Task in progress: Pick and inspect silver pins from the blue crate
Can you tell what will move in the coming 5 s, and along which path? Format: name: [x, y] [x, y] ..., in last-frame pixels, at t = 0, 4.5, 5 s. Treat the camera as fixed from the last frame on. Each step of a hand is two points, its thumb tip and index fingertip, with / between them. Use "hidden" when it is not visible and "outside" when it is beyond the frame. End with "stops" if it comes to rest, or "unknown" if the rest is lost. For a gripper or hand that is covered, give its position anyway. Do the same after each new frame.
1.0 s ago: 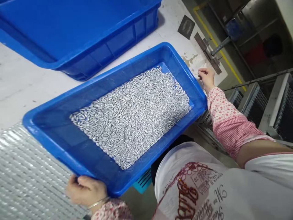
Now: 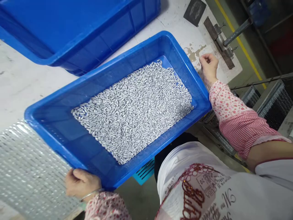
right hand: [198, 57]/[197, 60] [142, 84]/[142, 84] [140, 89]/[140, 90]

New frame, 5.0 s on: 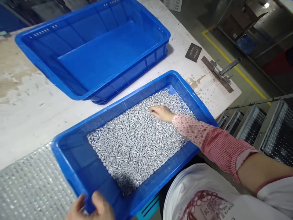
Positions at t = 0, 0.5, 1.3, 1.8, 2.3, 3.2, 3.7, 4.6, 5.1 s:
small silver pin: [150, 111] [156, 154] [159, 161] [166, 137] hidden hidden hidden hidden hidden
small silver pin: hidden hidden hidden hidden hidden hidden hidden [162, 151] [155, 169]
left hand: [107, 185]/[93, 184] [154, 158]/[154, 155] [157, 163]/[157, 163] [143, 169]/[148, 179] unknown
right hand: [151, 114]/[151, 115] [158, 155]/[158, 156] [161, 160]/[160, 163] [168, 137]/[167, 137] [176, 112]/[174, 110] [159, 133]/[159, 135] [164, 152]/[165, 151] [165, 153]/[166, 152] [159, 168]/[158, 170]

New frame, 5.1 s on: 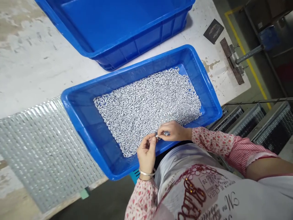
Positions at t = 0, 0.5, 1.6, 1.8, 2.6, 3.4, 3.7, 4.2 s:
small silver pin: [157, 136] [159, 137] [160, 139] [161, 138] stops
left hand: [155, 138]/[155, 136] [158, 139]/[158, 138] [159, 140]/[159, 139] [160, 140]/[160, 139] [161, 139]/[161, 139] stops
right hand: [161, 136]/[159, 137] [162, 136]/[161, 138] [163, 137]/[163, 139] [163, 137]/[163, 139] stops

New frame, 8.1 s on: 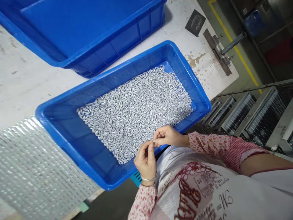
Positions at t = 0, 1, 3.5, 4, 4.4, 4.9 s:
right hand: [155, 144]/[155, 142] [155, 145]/[156, 141] [146, 99]/[141, 90] [147, 88]/[145, 77] [124, 115]/[115, 106] [132, 100]/[128, 90]

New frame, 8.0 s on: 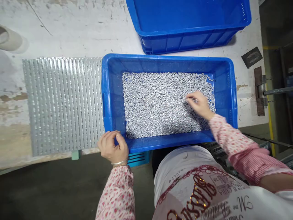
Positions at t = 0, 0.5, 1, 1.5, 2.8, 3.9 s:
small silver pin: [186, 98] [217, 105] [240, 109] hidden hidden hidden
left hand: [119, 135]/[120, 132] [120, 135]/[121, 131] [123, 134]/[122, 132] [148, 131]/[156, 126] [170, 134]/[177, 132] [172, 102]/[170, 102]

